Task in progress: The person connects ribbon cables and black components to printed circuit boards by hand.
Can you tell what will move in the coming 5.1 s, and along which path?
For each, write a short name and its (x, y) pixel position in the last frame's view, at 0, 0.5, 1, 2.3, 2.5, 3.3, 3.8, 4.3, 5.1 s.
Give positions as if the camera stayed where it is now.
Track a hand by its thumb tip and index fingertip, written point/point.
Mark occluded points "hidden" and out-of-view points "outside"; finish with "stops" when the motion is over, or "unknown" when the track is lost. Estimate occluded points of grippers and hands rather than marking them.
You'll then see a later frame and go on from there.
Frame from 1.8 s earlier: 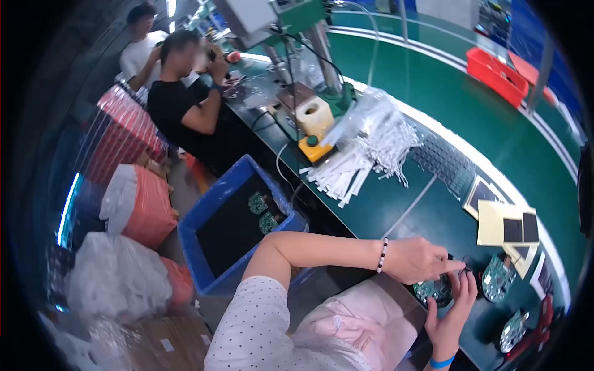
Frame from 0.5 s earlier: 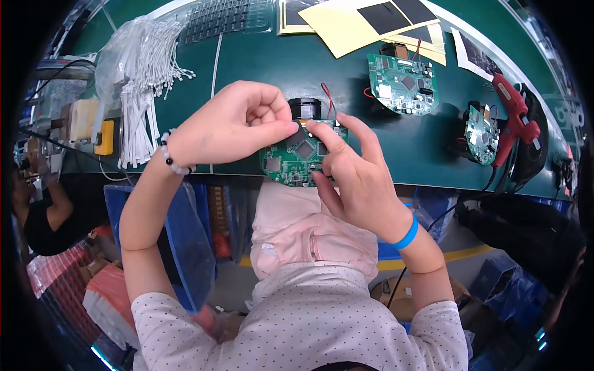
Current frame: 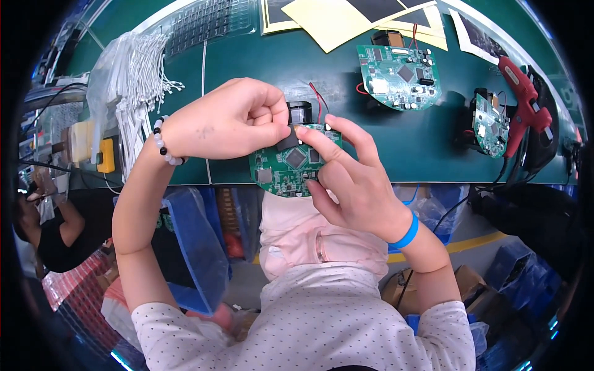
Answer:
green circuit board with black lens module: (295, 158) (296, 158) (301, 160) (299, 158) (298, 155) (295, 157) (296, 159) (283, 151) (249, 138)
left hand: (282, 132)/(268, 134) (283, 132)/(270, 133) (284, 136)/(273, 136) (285, 123)/(271, 120) (286, 131)/(251, 118) (294, 129)/(253, 134) (286, 136)/(253, 136) (283, 123)/(251, 120) (236, 101)/(228, 96)
right hand: (317, 181)/(327, 178) (319, 181)/(332, 180) (322, 184)/(340, 183) (321, 180)/(338, 182) (320, 177)/(336, 180) (316, 181)/(332, 179) (317, 179)/(331, 180) (304, 181)/(314, 175) (281, 168)/(276, 134)

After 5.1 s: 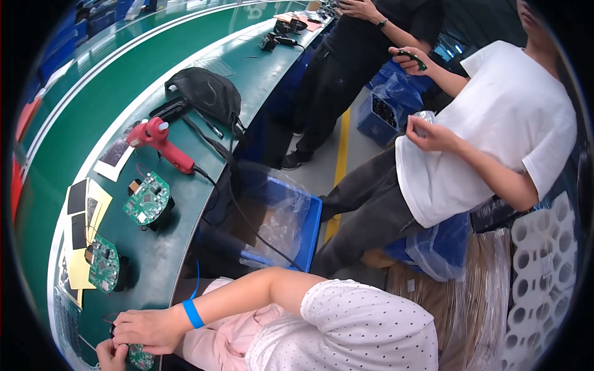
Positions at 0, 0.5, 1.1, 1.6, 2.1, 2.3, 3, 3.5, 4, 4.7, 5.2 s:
green circuit board with black lens module: (137, 353) (142, 357) (139, 342) (140, 337) (138, 334) (138, 334) (138, 334) hidden hidden (138, 334) (139, 334)
left hand: (120, 344)/(116, 346) (123, 344)/(123, 355) (115, 331)/(129, 349) (121, 329)/(131, 347) (110, 330)/(128, 343) (108, 346)/(118, 343) outside outside stops
right hand: (151, 350)/(122, 343) (156, 353)/(122, 345) (153, 339)/(119, 324) (164, 335)/(131, 309) stops

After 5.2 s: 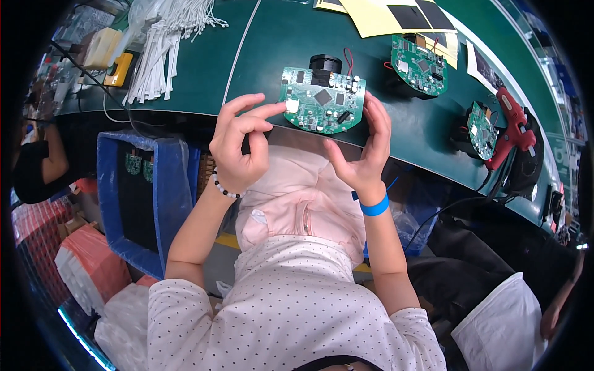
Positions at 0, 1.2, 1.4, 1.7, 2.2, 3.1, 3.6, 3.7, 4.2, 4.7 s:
green circuit board with black lens module: (323, 98) (320, 100) (329, 99) (317, 80) (293, 49) (305, 44) stops
green circuit board with black lens module: (420, 65) (420, 65) (420, 65) (420, 65) (420, 65) (402, 129) (393, 148) (397, 145) (401, 140) (402, 143)
left hand: (252, 124)/(263, 125) (281, 120)/(285, 105) (287, 124)/(292, 114) (295, 120)/(290, 94) (279, 76)/(259, 59) (351, 153)/(356, 116) (383, 125)/(389, 97) (388, 121)/(395, 96) (392, 118)/(393, 109) (396, 115)/(394, 111)
right hand: (327, 136)/(369, 100) (305, 136)/(347, 101) (302, 132)/(343, 100) (299, 120)/(335, 83) (359, 118)/(377, 93) (365, 130)/(451, 123) (356, 161)/(438, 137) (358, 157)/(442, 136) (428, 132)/(437, 124) (419, 131)/(427, 130)

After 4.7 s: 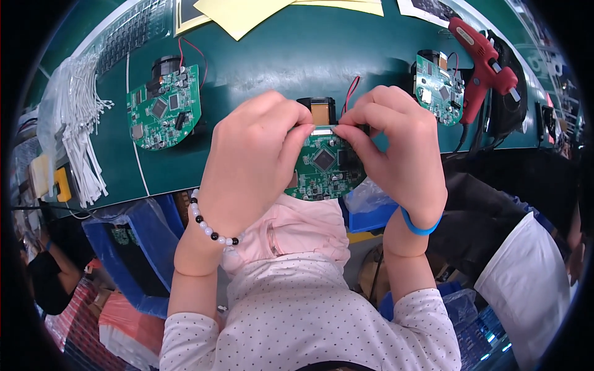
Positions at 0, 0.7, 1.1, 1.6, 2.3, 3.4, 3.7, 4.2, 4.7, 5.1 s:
left hand: (302, 128)/(297, 125) (314, 117)/(314, 94) (312, 134)/(316, 123) (308, 122)/(315, 111) (304, 124)/(314, 115) (304, 118)/(319, 109) (309, 119)/(322, 110) (307, 120)/(322, 111) (297, 123)/(319, 112) (301, 119)/(319, 110)
right hand: (345, 131)/(353, 127) (307, 192)/(387, 118) (290, 189)/(371, 122) unknown

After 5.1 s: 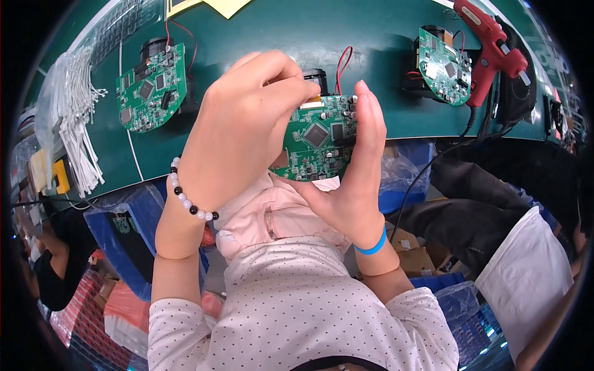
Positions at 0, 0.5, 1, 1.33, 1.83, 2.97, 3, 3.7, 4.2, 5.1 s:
green circuit board with black lens module: (315, 136) (314, 137) (313, 135) (313, 137) (311, 138) (312, 135) (311, 135) (304, 136) (304, 138) (295, 140)
yellow backing sheet with black tape: (227, 6) (227, 6) (227, 6) (227, 6) (227, 6) (227, 6) (227, 6) (227, 6) (227, 6) outside
left hand: (292, 95)/(311, 85) (293, 98)/(308, 85) (296, 115)/(286, 101) (288, 111)/(282, 101) (294, 109)/(286, 103) (284, 116)/(299, 98) (284, 114)/(299, 98) (282, 130)/(299, 109) (285, 145)/(300, 108) outside

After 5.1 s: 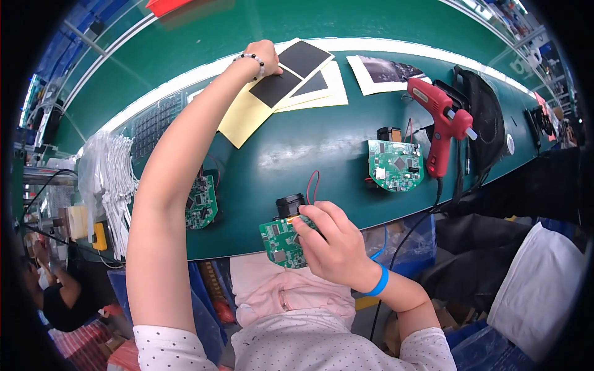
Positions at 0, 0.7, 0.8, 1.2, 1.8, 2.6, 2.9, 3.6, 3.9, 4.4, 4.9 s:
yellow backing sheet with black tape: (271, 92) (273, 91) (273, 90) (271, 91) (272, 91) (270, 91) (271, 91) (269, 82) (280, 82) (273, 79) (279, 96)
small black tape piece: hidden hidden hidden hidden hidden hidden hidden (272, 62) (275, 58) (269, 53) (296, 171)
left hand: (279, 72)/(272, 64) (279, 72)/(275, 66) (280, 72)/(275, 65) (276, 72)/(274, 64) (275, 71)/(273, 65) (277, 72)/(273, 66) (277, 72)/(271, 65) (266, 59)/(262, 50) (271, 64)/(258, 49) (270, 50)/(256, 38) (284, 182)/(303, 151)

